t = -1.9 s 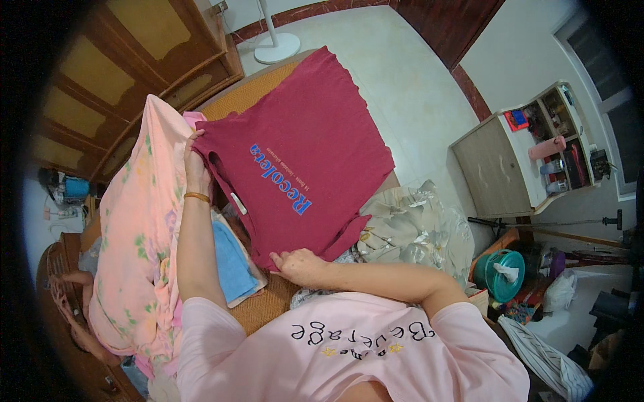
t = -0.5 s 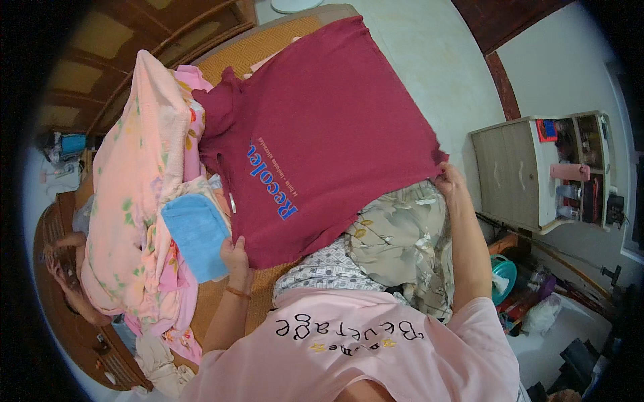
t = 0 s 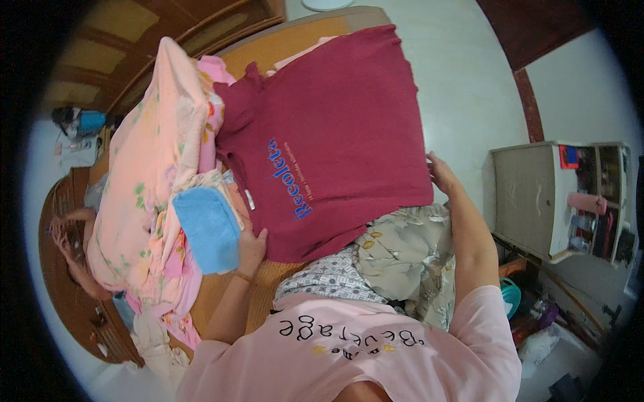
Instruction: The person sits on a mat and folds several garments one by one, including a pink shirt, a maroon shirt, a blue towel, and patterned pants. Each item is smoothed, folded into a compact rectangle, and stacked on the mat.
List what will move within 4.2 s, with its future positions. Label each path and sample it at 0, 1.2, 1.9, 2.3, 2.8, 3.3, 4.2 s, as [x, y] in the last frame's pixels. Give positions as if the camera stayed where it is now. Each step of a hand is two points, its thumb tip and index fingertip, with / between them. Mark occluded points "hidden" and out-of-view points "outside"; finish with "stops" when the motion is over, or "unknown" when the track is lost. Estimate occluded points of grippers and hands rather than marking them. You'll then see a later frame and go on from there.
maroon T-shirt: [324, 141] [332, 146] [281, 325] [347, 188] [347, 167] [338, 161] [339, 176]
left hand: [264, 230]/[257, 220] [232, 207]/[237, 195] [83, 242]/[84, 226] [243, 117]/[242, 117] [254, 97]/[252, 99] [255, 98]/[246, 93] [285, 196]/[273, 176]
right hand: [429, 151]/[423, 158] [499, 129]/[488, 121] [579, 239]/[575, 213] [482, 161]/[475, 159] [477, 150]/[471, 148] [452, 154]/[461, 146] [465, 257]/[464, 247]

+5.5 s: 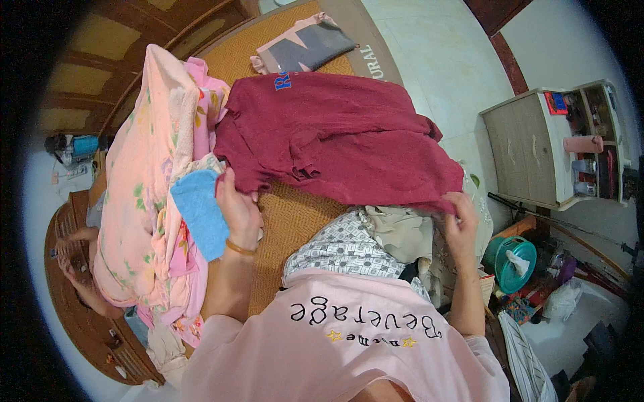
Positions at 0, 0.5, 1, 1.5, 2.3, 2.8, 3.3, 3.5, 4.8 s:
maroon T-shirt: [334, 141] [336, 117] [331, 117] [330, 117] [345, 118] [286, 125] [296, 122] [295, 122] [342, 114]
left hand: [229, 169]/[232, 167] [256, 89]/[257, 86] [249, 138]/[237, 147] [245, 125]/[249, 121] [265, 152]/[264, 143] [266, 151]/[269, 141] [251, 147]/[250, 140] [254, 143]/[249, 135] [352, 128]/[346, 99]
right hand: [449, 211]/[446, 194] [447, 123]/[449, 124] [424, 139]/[424, 139] [422, 136]/[416, 139] [475, 116]/[471, 102] [294, 125]/[293, 103] [310, 120]/[318, 105] [308, 116]/[314, 111] [353, 143]/[365, 117]

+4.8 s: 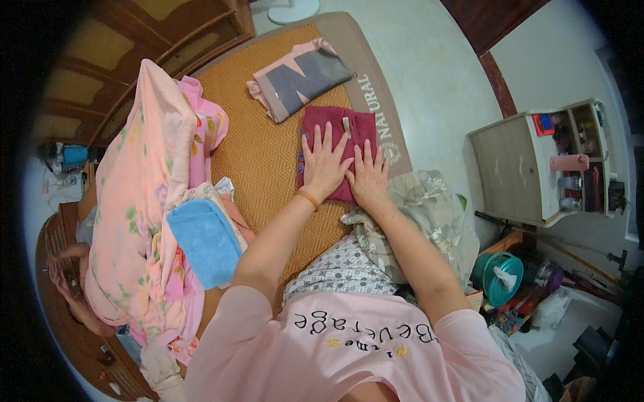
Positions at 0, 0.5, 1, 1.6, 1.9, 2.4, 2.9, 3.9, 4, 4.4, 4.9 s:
maroon T-shirt: [338, 146] [341, 159] [297, 62] [299, 67] stops
blue hair towel: [204, 241] [204, 241] [204, 241] [204, 241] [204, 241] [211, 235] [256, 230] [322, 189] [321, 190] [303, 192] [362, 227]
left hand: [346, 158]/[341, 130] [326, 144]/[328, 131] [286, 79]/[287, 75] [303, 89]/[311, 89] [263, 150]/[264, 148] [191, 229]/[177, 231] [223, 203]/[228, 186] [313, 227]/[308, 204] [315, 225]/[309, 202] [228, 179]/[235, 174] [296, 211]/[278, 198]
right hand: [347, 171]/[358, 146] [389, 154]/[394, 146] [340, 199]/[343, 188] [339, 204]/[343, 195] [340, 204]/[343, 195] [337, 206]/[339, 198] [311, 210]/[306, 199] [339, 218]/[340, 211] [328, 213]/[330, 208] [375, 151]/[371, 150] [459, 186]/[458, 156]

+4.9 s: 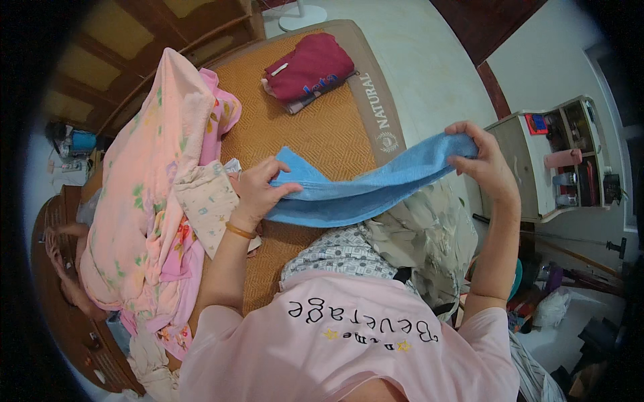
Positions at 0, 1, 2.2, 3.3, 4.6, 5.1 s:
blue hair towel: [362, 193] [391, 194] [345, 155] [338, 155] [328, 154] [328, 156]
left hand: [300, 184]/[284, 171] [288, 189]/[290, 187] [228, 172]/[223, 157] [266, 208]/[264, 198] [288, 173]/[295, 169] [294, 177]/[293, 173]
right hand: [451, 158]/[449, 132] [565, 177]/[564, 162] [489, 142]/[485, 137] [478, 151]/[472, 143] [328, 185]/[326, 166] [379, 167]/[382, 153]

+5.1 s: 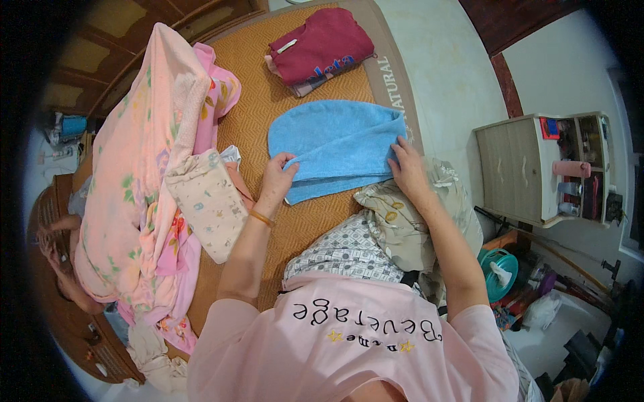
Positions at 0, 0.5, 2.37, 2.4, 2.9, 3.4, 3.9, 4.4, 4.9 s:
blue hair towel: [337, 146] [335, 146] [374, 140] [374, 138] [329, 41] [322, 40] [315, 39] [313, 45] [313, 45]
cream patterned pants: [209, 205] [209, 205] [209, 205] [209, 205] [209, 205] [209, 205] [209, 205] [209, 205] [202, 230]
left hand: [298, 165]/[296, 161] [292, 180]/[277, 168] [365, 143]/[365, 132] [363, 142]/[363, 129] [310, 35]/[323, 16] [328, 80]/[331, 38] [330, 87]/[327, 44] [216, 199]/[201, 193] [241, 199]/[214, 188]
right hand: [390, 160]/[394, 145] [384, 172]/[389, 158] [393, 148]/[391, 146] stops

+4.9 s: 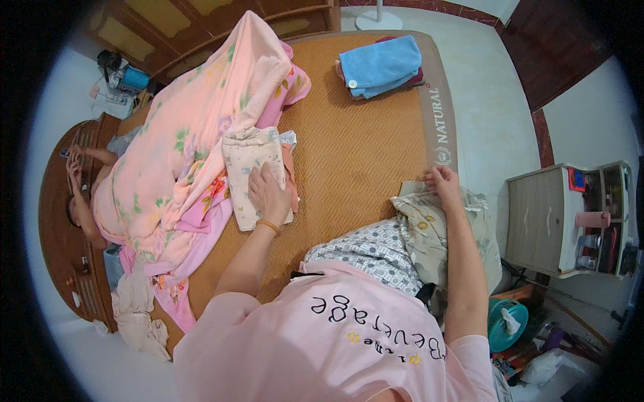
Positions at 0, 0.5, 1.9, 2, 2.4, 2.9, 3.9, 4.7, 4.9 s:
cream patterned pants: [255, 173] [247, 169] [407, 167] [405, 158] [387, 154] [389, 154] [423, 167] [417, 204] [414, 200]
left hand: [285, 182]/[263, 164] [250, 178]/[250, 169] [390, 163]/[403, 160] [367, 147]/[381, 141] [314, 154]/[315, 149] [374, 179]/[375, 172] [420, 168]/[416, 155] [308, 151]/[305, 149] [338, 194]/[343, 198]
right hand: [432, 168]/[429, 169] [429, 165]/[426, 168] [415, 163]/[417, 147] [430, 155]/[432, 135] [436, 174]/[442, 168] [395, 172]/[412, 156] [507, 188]/[497, 169] [523, 309]/[519, 283] [521, 312]/[519, 285]

